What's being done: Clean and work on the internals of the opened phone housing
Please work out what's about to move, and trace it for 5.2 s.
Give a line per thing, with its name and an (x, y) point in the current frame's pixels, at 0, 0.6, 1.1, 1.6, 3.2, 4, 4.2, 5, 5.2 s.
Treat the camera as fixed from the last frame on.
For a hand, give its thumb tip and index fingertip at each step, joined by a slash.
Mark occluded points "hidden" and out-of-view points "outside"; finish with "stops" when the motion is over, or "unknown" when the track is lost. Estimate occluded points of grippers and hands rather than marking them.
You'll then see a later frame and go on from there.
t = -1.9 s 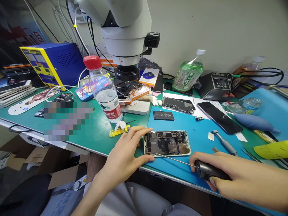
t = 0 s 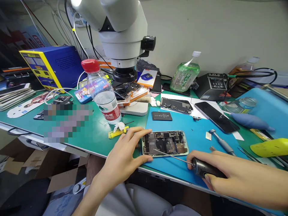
black electric tool with thin rod: hidden (209, 172) (231, 188) (229, 198) outside outside outside stops
left hand: (147, 154)/(151, 131) (147, 153)/(150, 131) (146, 152)/(148, 131) (163, 167)/(173, 162) unknown

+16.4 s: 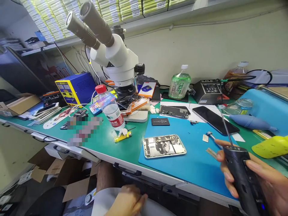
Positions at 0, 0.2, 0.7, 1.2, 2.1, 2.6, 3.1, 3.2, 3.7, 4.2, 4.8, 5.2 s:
opened phone housing: (164, 146) (164, 146) (163, 148) (161, 147) (160, 150) (162, 150) (165, 150) stops
black electric tool with thin rod: hidden (239, 175) (240, 174) (247, 179) outside outside outside stops
white cleaning wipe: (275, 189) (275, 189) (275, 189) (275, 189) (275, 189) (275, 189) (255, 183) (212, 175) (172, 155) (172, 155) (171, 153) (207, 160)
left hand: (144, 198)/(141, 200) (138, 190)/(143, 191) (155, 157)/(155, 135) (154, 154)/(154, 147) (154, 157)/(151, 145) (154, 156)/(153, 145) (153, 156)/(154, 148) (153, 156)/(154, 148) (153, 157)/(154, 152) (153, 157)/(153, 152) (154, 157)/(153, 151) (153, 157)/(153, 148)

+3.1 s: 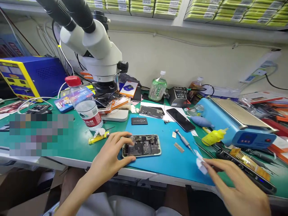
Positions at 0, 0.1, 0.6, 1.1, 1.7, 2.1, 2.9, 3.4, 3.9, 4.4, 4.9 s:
white cleaning wipe: (201, 163) (176, 163) (147, 149) (146, 149) (146, 148) (173, 151) (135, 149) (131, 152) (130, 152) (176, 146) (195, 161)
left hand: (131, 153)/(132, 146) (131, 153)/(132, 146) (131, 154)/(132, 150) (130, 154)/(131, 149) (131, 154)/(131, 148) (131, 154)/(131, 146) (135, 162)/(135, 139) (133, 158)/(133, 137) (133, 159)/(132, 138) (134, 160)/(132, 133) (132, 153)/(132, 137)
right hand: (202, 166)/(200, 161) (179, 167)/(177, 162) (151, 152)/(149, 149) (149, 153)/(147, 147) (150, 153)/(146, 147) (178, 149)/(174, 150) (142, 152)/(139, 153) (137, 153)/(133, 157) (138, 153)/(133, 157) (180, 144)/(177, 145) (222, 150)/(228, 145)

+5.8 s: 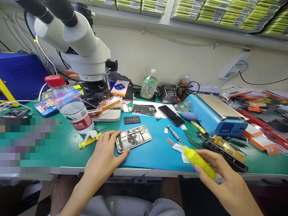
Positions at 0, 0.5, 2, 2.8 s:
white cleaning wipe: (182, 153) (182, 153) (166, 149) (179, 158)
yellow squeeze bottle: (199, 162) (191, 167) (211, 171) (215, 173)
left hand: (126, 146)/(121, 131) (126, 145)/(120, 129) (162, 150)/(160, 154) (170, 155)/(170, 147)
right hand: (195, 164)/(195, 150) (191, 168)/(183, 156) (213, 174)/(207, 158) (219, 179)/(211, 162)

